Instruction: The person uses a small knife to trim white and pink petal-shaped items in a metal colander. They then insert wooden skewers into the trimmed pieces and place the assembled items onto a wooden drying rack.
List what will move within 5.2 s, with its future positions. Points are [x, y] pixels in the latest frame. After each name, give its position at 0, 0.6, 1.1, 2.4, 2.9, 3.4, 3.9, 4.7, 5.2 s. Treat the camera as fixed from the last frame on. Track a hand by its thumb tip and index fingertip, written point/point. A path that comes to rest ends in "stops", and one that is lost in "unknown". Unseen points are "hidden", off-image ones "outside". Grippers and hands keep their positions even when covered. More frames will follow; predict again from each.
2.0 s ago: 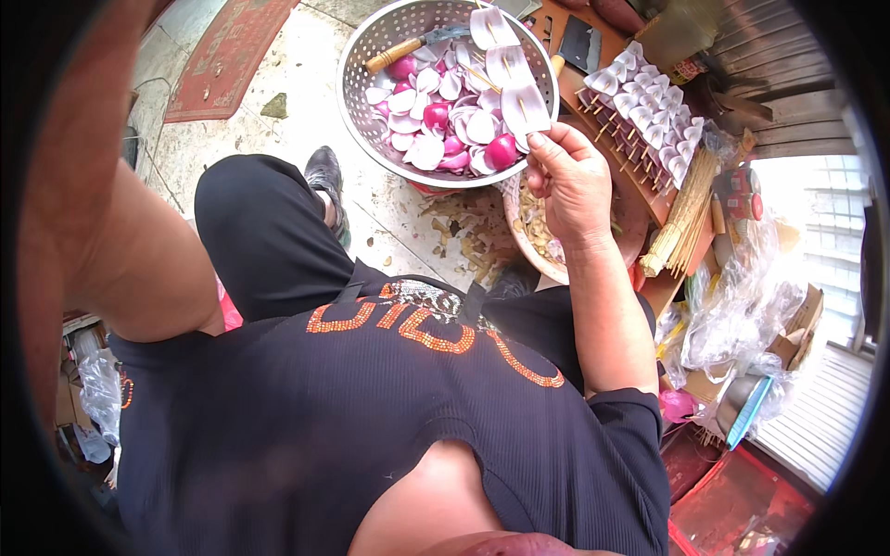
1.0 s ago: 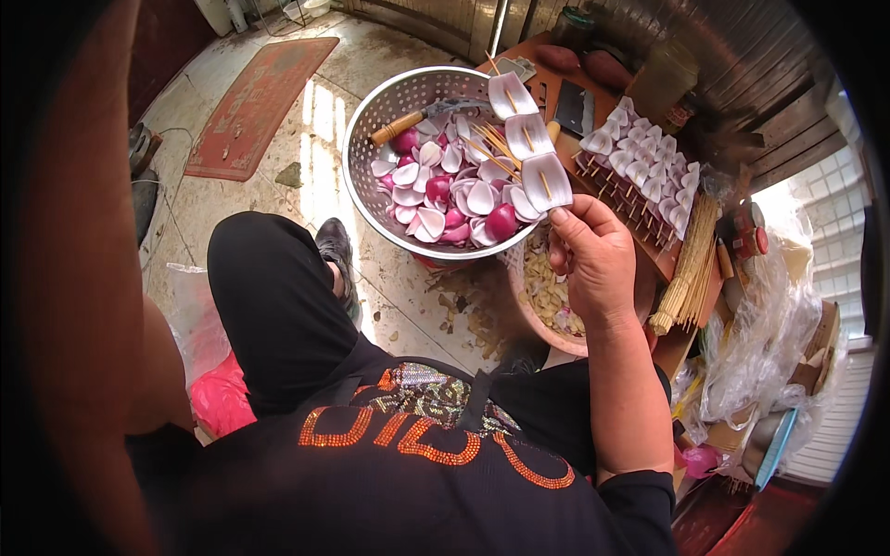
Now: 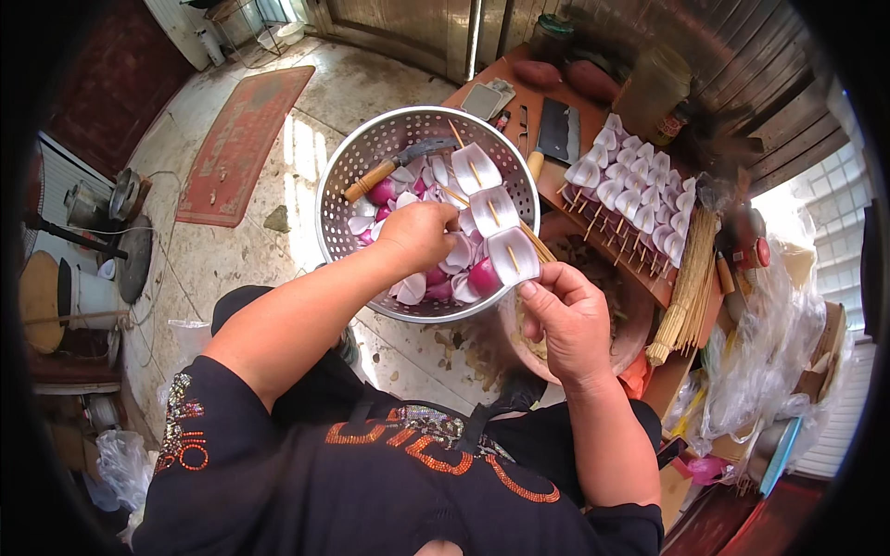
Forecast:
wooden skewer with three onion petals: [494, 213] [457, 245] [464, 246] [465, 240] [651, 171] [681, 218] hidden hidden hidden
thin wooden skewer: hidden hidden hidden hidden hidden hidden [507, 215] [500, 180] [443, 220]
small white onion petal: hidden [382, 133] [388, 131] [427, 152] [643, 121] hidden hidden hidden hidden
pointed white onion petal: hidden hidden hidden hidden hidden hidden hidden [423, 227] [384, 139]
left hand: [449, 240]/[448, 229] [381, 136]/[382, 128] [388, 133]/[389, 125] [427, 160]/[420, 148] [417, 209]/[417, 185] [415, 225]/[416, 202] [405, 268]/[414, 247] [419, 223]/[417, 217] [381, 142]/[387, 133]
right hand: [525, 285]/[524, 281] [502, 312]/[502, 305] [502, 314]/[505, 306] [494, 309]/[497, 302] [655, 224]/[653, 224] [658, 240]/[658, 239] [575, 243]/[581, 233] [538, 239]/[542, 239] [497, 293]/[501, 293]

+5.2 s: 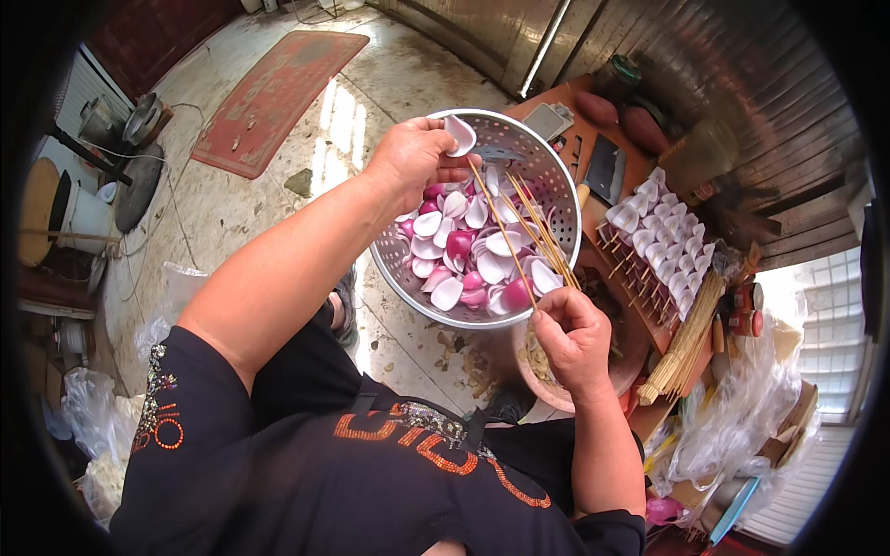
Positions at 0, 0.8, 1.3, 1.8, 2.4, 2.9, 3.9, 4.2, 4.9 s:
thin wooden skewer: [503, 234] [505, 244] [502, 205] [510, 200] [497, 219] [480, 219] [500, 220] [503, 219] [524, 214]
pointed white onion petal: [459, 136] [481, 163] [507, 216] [531, 260] [521, 282] [511, 295] [515, 284] [518, 280] [538, 271]
broad white onion petal: hidden hidden hidden hidden [470, 214] [433, 115] [493, 192] [507, 233] [529, 226]
left hand: [458, 139]/[462, 131] [479, 172]/[476, 164] [506, 224]/[505, 220] [517, 266]/[513, 253] [466, 209]/[462, 203] [433, 119]/[432, 109] [489, 193]/[486, 177] [504, 238]/[502, 220] [476, 267]/[461, 259]
right hand: [538, 315]/[542, 315] [521, 316]/[525, 315] [525, 291]/[524, 286] [537, 284]/[538, 281] [529, 308]/[530, 304] [521, 321]/[523, 317] [519, 311]/[523, 306] [524, 302]/[526, 300] [544, 297]/[545, 292]

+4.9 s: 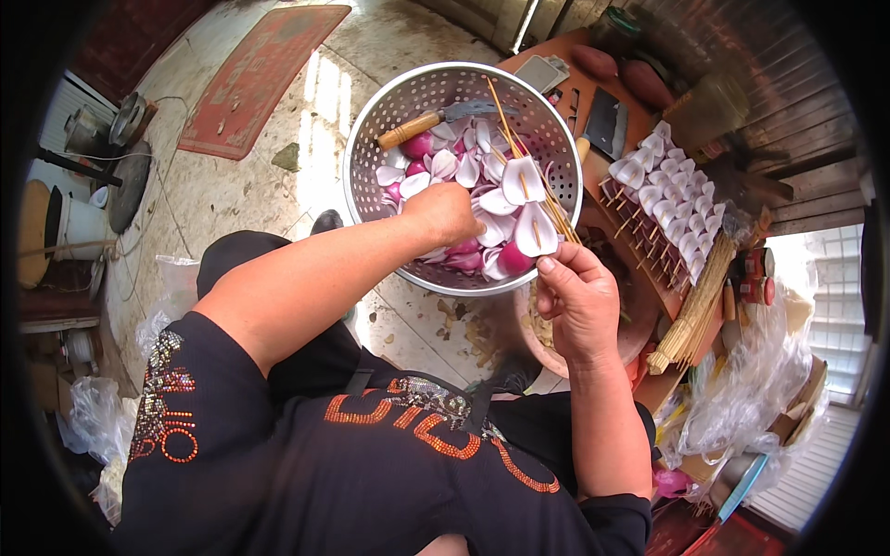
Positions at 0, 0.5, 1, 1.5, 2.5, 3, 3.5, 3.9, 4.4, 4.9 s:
thin wooden skewer: [517, 168] [494, 184] [479, 188] [483, 193] [498, 183] [560, 166] [524, 181] [493, 190] [495, 194] [500, 189]
pointed white onion petal: [535, 231] [520, 255] [515, 263] [517, 266] [520, 251] [573, 229] [548, 250] [528, 264] stops
broad white onion petal: [523, 181] [504, 204] [492, 212] [495, 215] [505, 199] [564, 178] [531, 198] [505, 210] [504, 216] [508, 210]
white-pink onion petal: hidden [441, 103] [424, 79] [436, 88] [487, 154] [553, 134] [511, 150] [480, 161] [482, 165] [489, 161]
small curved onion petal: hidden hidden hidden hidden hidden hidden [452, 91] [433, 73] [444, 74] [465, 89]
left hand: [471, 230]/[455, 222] [437, 104]/[439, 94] [417, 78]/[419, 67] [435, 91]/[435, 74] [491, 154]/[492, 138] [488, 204]/[472, 189] [455, 87]/[451, 80] [428, 67]/[431, 68] [442, 77]/[440, 66] [460, 92]/[453, 77]
right hand: [543, 259]/[544, 253] [531, 283]/[532, 278] [526, 290]/[527, 283] [527, 292]/[529, 284] [531, 274]/[533, 268] [580, 260]/[577, 252] [561, 281]/[561, 272] [541, 291]/[542, 282] [536, 294]/[537, 286] unknown

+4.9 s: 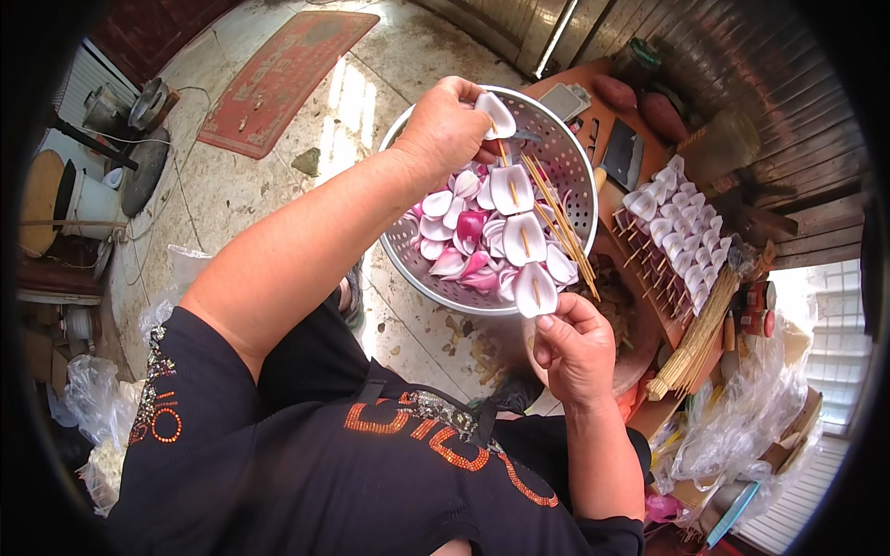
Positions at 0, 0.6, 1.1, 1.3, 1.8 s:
thin wooden skewer: [523, 215] [529, 210] [695, 225] [705, 252] hidden
pointed white onion petal: [542, 287] [544, 280] [686, 247] hidden hidden
broad white onion petal: [529, 236] [533, 230] [697, 220] hidden hidden
white-pink onion petal: [514, 188] [522, 183] [706, 200] hidden hidden
small curved onion petal: [495, 115] [514, 143] [710, 184] hidden hidden
left hand: [491, 118]/[484, 102] [510, 146]/[503, 131] [467, 211]/[469, 191] [446, 252]/[451, 234] [443, 249]/[454, 240]

